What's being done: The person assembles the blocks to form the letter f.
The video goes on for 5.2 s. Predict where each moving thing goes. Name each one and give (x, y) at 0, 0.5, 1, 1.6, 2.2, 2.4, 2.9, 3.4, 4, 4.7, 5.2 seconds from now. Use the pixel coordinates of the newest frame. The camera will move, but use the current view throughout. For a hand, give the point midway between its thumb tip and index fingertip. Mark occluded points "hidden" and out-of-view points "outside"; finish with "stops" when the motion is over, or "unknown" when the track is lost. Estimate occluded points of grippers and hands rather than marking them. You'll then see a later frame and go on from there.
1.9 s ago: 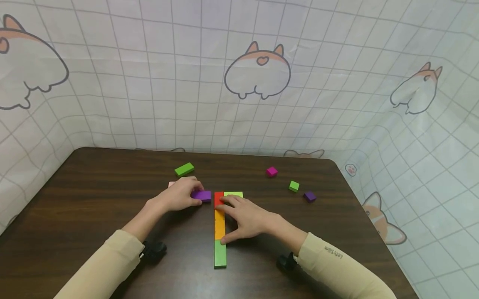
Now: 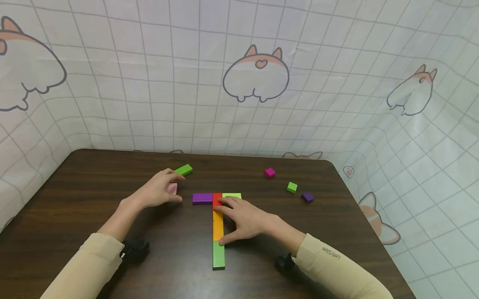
light pink block: (172, 189) (172, 189) (172, 191) (173, 190) (187, 185) (192, 185) (204, 184) (214, 183) (217, 186) stops
left hand: (185, 187) (176, 189) (176, 191) (178, 189) (190, 184) (195, 184) (207, 184) (216, 183) (220, 184) stops

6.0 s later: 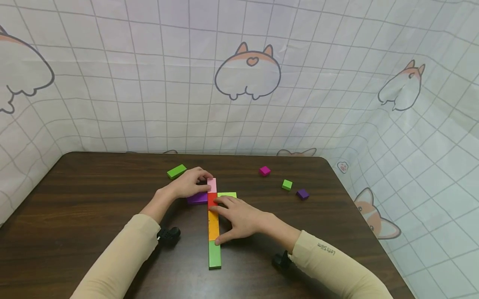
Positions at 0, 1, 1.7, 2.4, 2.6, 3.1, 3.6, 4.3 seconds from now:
long green block: (177, 171) (177, 171) (177, 170) (178, 171) (178, 170) (181, 170) (189, 166) (201, 164)
left hand: (212, 182) (190, 173) (181, 170) (179, 171) (180, 170) (181, 170) (189, 166) (200, 165)

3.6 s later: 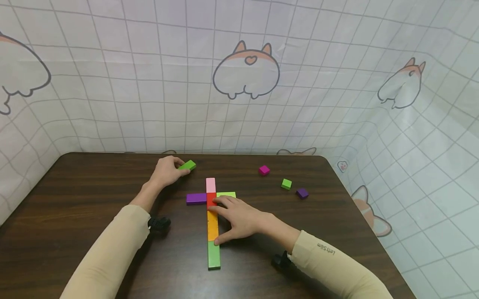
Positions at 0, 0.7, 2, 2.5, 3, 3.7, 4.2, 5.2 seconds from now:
long green block: (187, 166) (199, 164) (217, 164) (219, 167) stops
left hand: (188, 166) (199, 164) (217, 165) (218, 167) (218, 169) (216, 169) (217, 170) (211, 172)

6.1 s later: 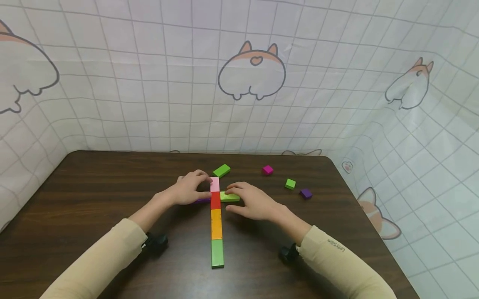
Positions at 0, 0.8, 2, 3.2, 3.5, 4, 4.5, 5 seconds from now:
small magenta cube: (268, 169) (268, 169) (268, 171) (243, 165) (239, 165) (235, 166) stops
left hand: (213, 187) (217, 208) unknown
right hand: (227, 200) (256, 172) (266, 171) (242, 165) (239, 164) (235, 164) stops

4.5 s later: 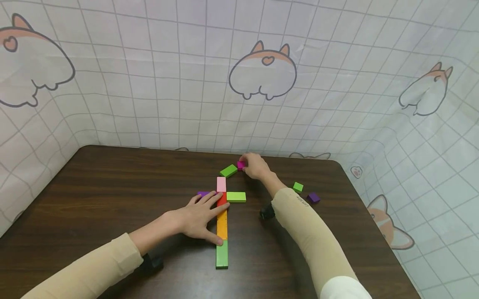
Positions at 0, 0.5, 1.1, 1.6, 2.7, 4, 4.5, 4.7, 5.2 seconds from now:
small green cube: (298, 187) (298, 187) (298, 187) (298, 187) hidden (297, 185) (290, 179) (285, 177) (275, 172)
right hand: (241, 164) (240, 165) (240, 165) (246, 168) (274, 175) (293, 185) (287, 179) (282, 177) (272, 172)

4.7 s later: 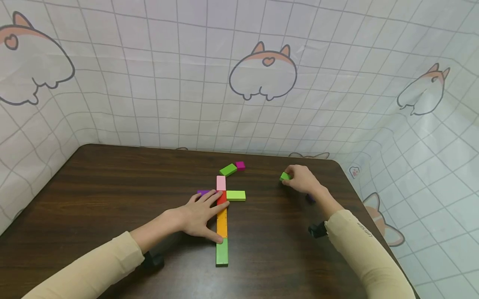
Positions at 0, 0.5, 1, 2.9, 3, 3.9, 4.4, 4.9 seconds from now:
small green cube: (285, 177) (275, 172) (266, 169) (251, 166) stops
right hand: (282, 177) (272, 172) (262, 169) (247, 165) (247, 165) (263, 169) (278, 176) (295, 182)

